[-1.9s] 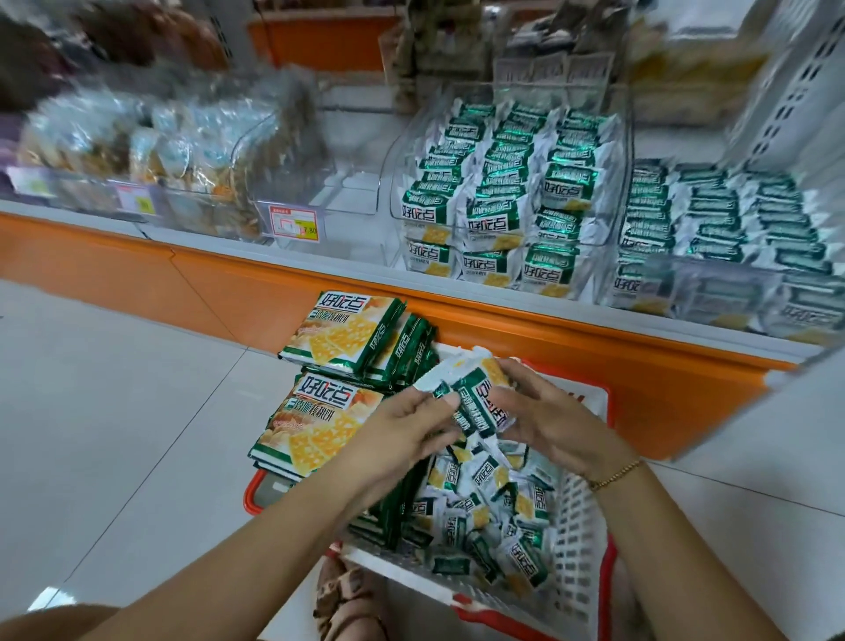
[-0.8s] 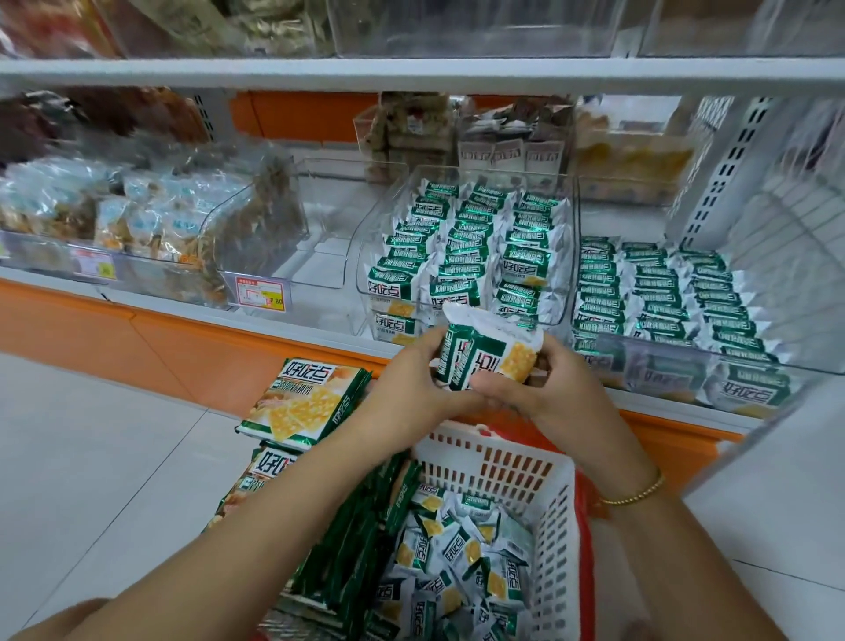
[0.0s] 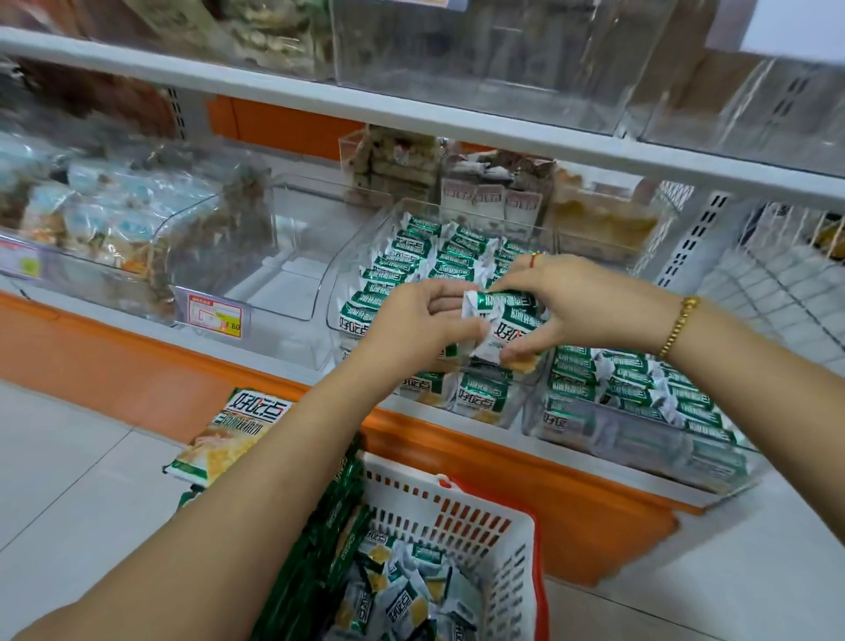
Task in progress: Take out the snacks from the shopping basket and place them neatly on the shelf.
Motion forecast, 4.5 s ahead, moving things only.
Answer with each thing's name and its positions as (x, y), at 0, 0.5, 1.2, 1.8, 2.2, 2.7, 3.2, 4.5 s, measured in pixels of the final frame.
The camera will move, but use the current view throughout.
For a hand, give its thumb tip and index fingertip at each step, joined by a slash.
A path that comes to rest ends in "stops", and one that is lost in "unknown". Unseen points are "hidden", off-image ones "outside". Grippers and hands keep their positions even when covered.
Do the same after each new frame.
left hand: (489, 328)/(482, 290) (448, 360)/(450, 309) (447, 385)/(457, 351) outside outside outside outside outside
right hand: (493, 355)/(478, 279) (481, 359)/(512, 317) (487, 347)/(523, 312) outside outside outside outside outside/(387, 637)

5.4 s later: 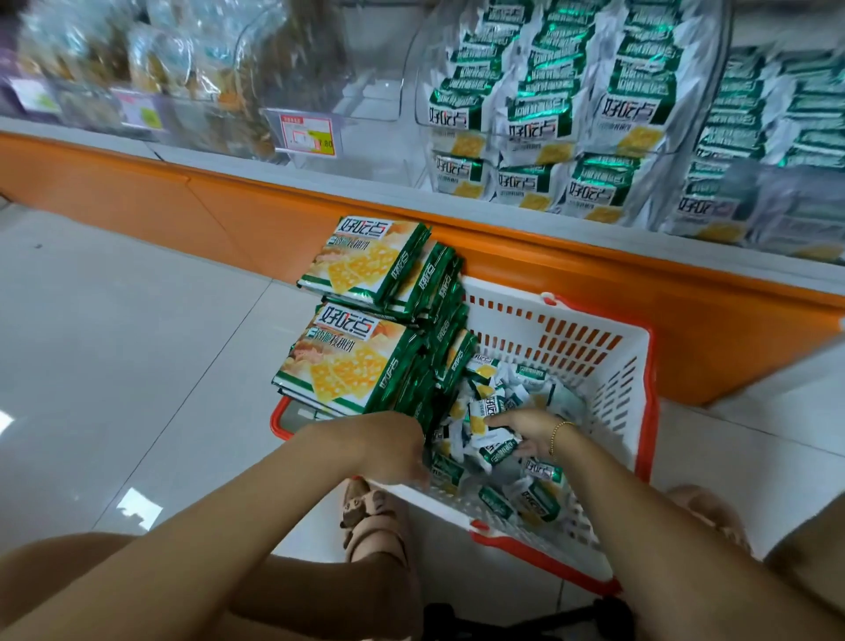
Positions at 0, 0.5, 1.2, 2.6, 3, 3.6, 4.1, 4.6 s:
bunch of small green-and-white cracker packets: (488, 434) (544, 318) (546, 233) (627, 111) (612, 126) (611, 126) (628, 103) (619, 141)
left hand: (432, 469)/(399, 471) (528, 363)/(513, 363) (523, 241)/(556, 232) (571, 157)/(566, 81) (568, 164)/(567, 91) (585, 158)/(589, 76) (573, 159)/(578, 65) (537, 187)/(549, 125)
right hand: (482, 416)/(499, 413) (563, 331)/(535, 346) (580, 223)/(592, 268) (615, 117)/(642, 65) (604, 152)/(616, 81) (615, 125)/(636, 83) (557, 187)/(605, 73) (543, 226)/(562, 183)

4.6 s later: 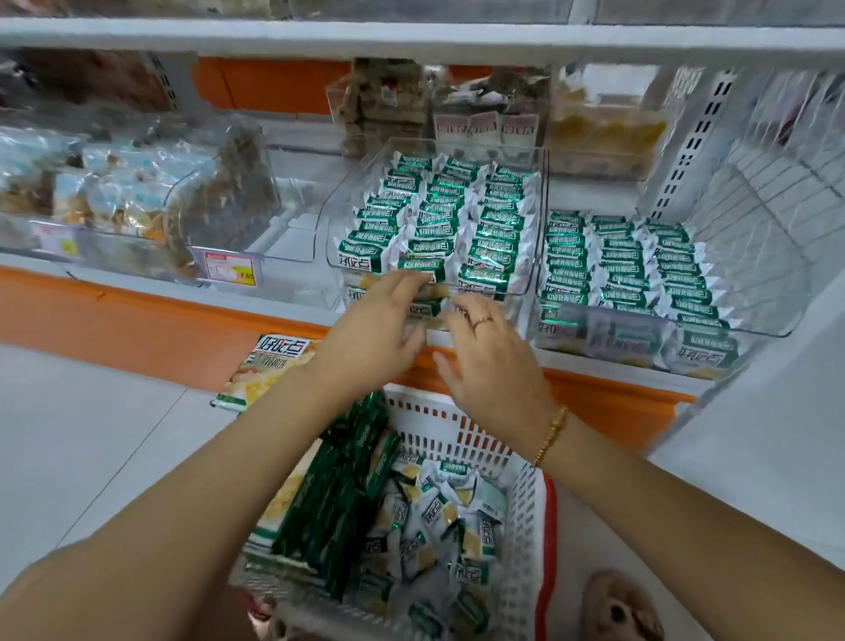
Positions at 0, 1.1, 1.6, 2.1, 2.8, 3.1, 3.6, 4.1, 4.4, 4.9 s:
bunch of small green-and-white cracker packets: hidden (378, 570) (407, 536) (431, 415) (592, 231) (590, 184) (572, 193) (561, 199) (566, 197) (574, 194)
left hand: (424, 321)/(429, 275) (279, 515)/(287, 488) (327, 486)/(336, 469) (419, 425)/(419, 411) (519, 275)/(509, 223) (513, 302)/(513, 232) (508, 301)/(513, 237) (497, 306)/(500, 239) (456, 370)/(452, 368) (335, 608)/(333, 605)
right hand: (432, 351)/(445, 316) (381, 609)/(382, 554) (402, 549)/(420, 500) (448, 431)/(439, 397) (570, 241)/(623, 197) (581, 208)/(601, 161) (568, 197)/(567, 165) (587, 207)/(559, 170) (547, 186)/(560, 208) (425, 506)/(424, 489)

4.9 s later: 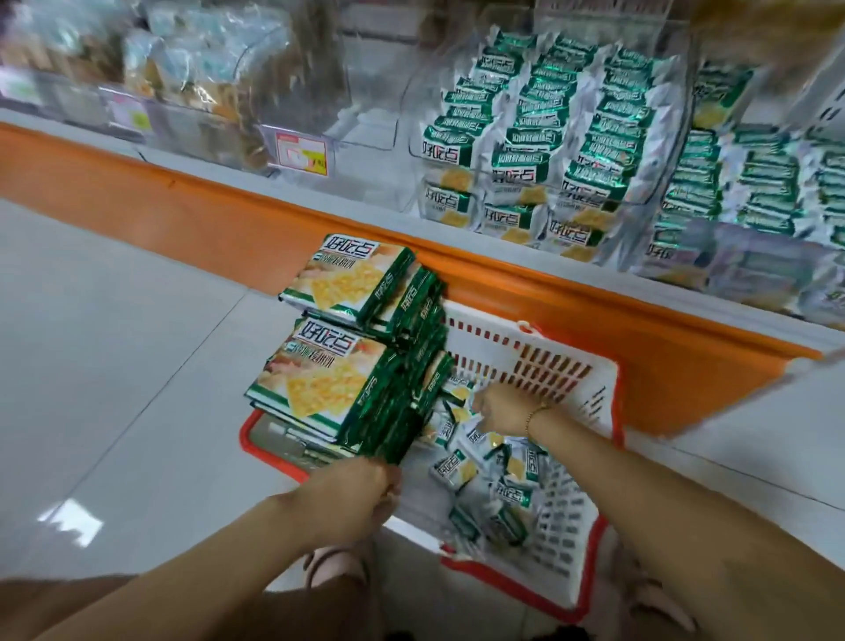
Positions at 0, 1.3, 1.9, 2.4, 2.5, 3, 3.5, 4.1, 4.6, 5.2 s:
bunch of small green-and-white cracker packets: hidden (477, 439) (478, 367) (552, 260) (569, 248) (743, 96) (717, 111) stops
left hand: (390, 500)/(388, 497) (389, 505)/(393, 495) (477, 421)/(455, 391) (539, 305)/(529, 304) (552, 290)/(543, 279) (618, 191)/(625, 141) (606, 198)/(618, 145) (604, 213)/(623, 149) (544, 332)/(529, 340) (403, 499)/(410, 498)
right hand: (477, 426)/(476, 411) (471, 463)/(476, 434) (477, 374)/(472, 360) (578, 248)/(573, 282) (594, 235)/(570, 256) (754, 77)/(722, 114) (687, 123)/(714, 81) (687, 134)/(715, 67) (648, 219)/(685, 248) (457, 402)/(469, 416)

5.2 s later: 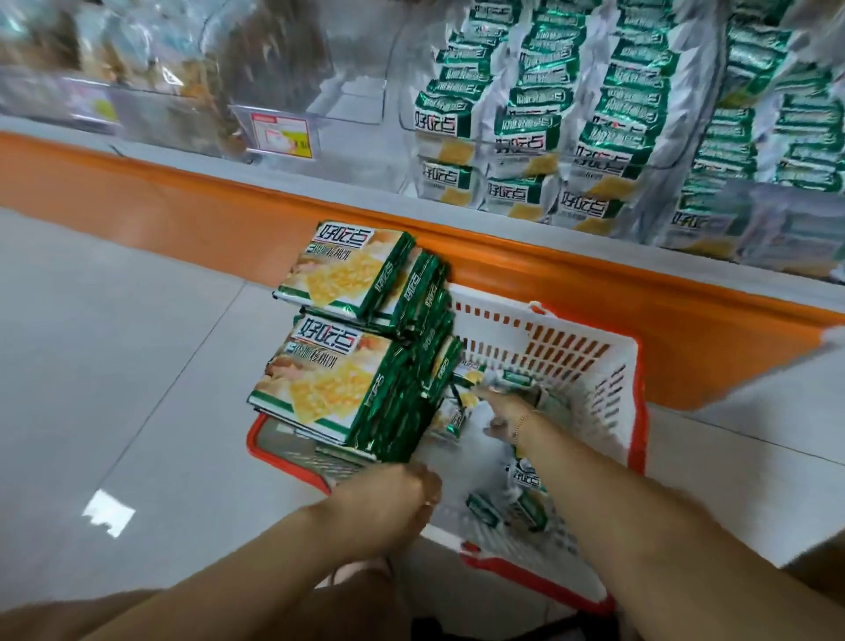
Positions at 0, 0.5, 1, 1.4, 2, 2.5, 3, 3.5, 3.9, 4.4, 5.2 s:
bunch of small green-and-white cracker packets: hidden (463, 393) (495, 390) (518, 318) (636, 256) (785, 136) (784, 88) (752, 88) (735, 95) (745, 95) (745, 95)
left hand: (419, 497)/(427, 495) (393, 496)/(400, 503) (423, 480)/(427, 489) (511, 349)/(494, 351) (592, 296)/(584, 300) (697, 199)/(689, 193) (685, 137)/(695, 101) (685, 134)/(694, 103) (686, 138)/(699, 96) (589, 278)/(566, 297) (415, 508)/(419, 500)
right hand: (469, 388)/(482, 400) (458, 361)/(478, 373) (481, 375)/(488, 384) (539, 317)/(535, 319) (656, 266)/(622, 256) (801, 140)/(752, 139) (752, 104)/(816, 76) (774, 104)/outside (743, 112)/(817, 10) (625, 208)/(660, 234) (527, 454)/(523, 439)

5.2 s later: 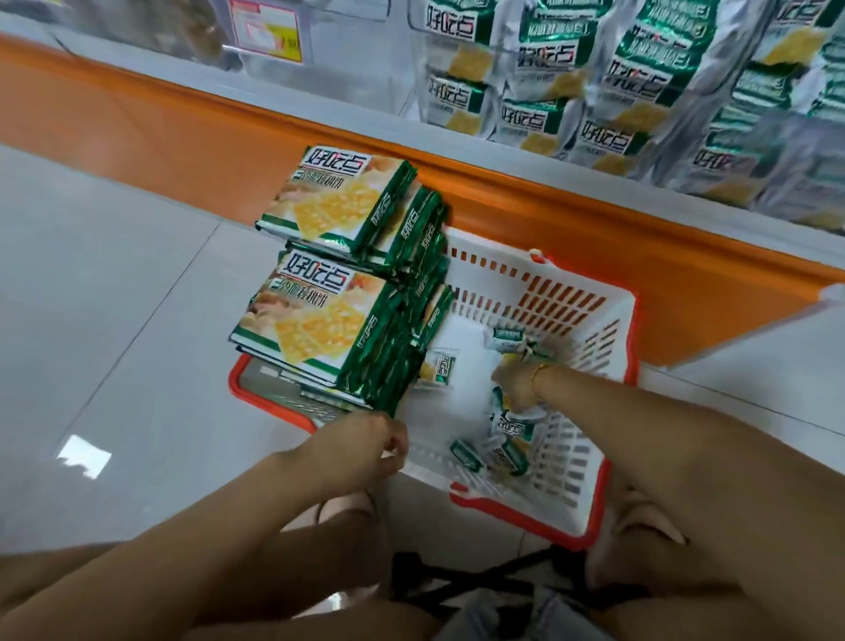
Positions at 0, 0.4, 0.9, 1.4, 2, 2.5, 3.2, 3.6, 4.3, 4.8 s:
bunch of small green-and-white cracker packets: hidden hidden (514, 388) (502, 424) (498, 419) (509, 300) outside outside (830, 33) (832, 53)
left hand: (405, 450)/(409, 444) (404, 453)/(408, 445) (404, 454)/(408, 446) (404, 453)/(408, 447) (419, 449)/(424, 446) (495, 342)/(472, 346) (711, 49)/(738, 24) (685, 94)/(691, 52) (680, 119)/(694, 80) (474, 385)/(442, 401)
right hand: (514, 404)/(510, 390) (507, 409)/(496, 393) (526, 412)/(513, 391) (490, 429)/(509, 415) (476, 417)/(497, 393) (513, 295)/(494, 276) outside outside outside (504, 380)/(511, 367)

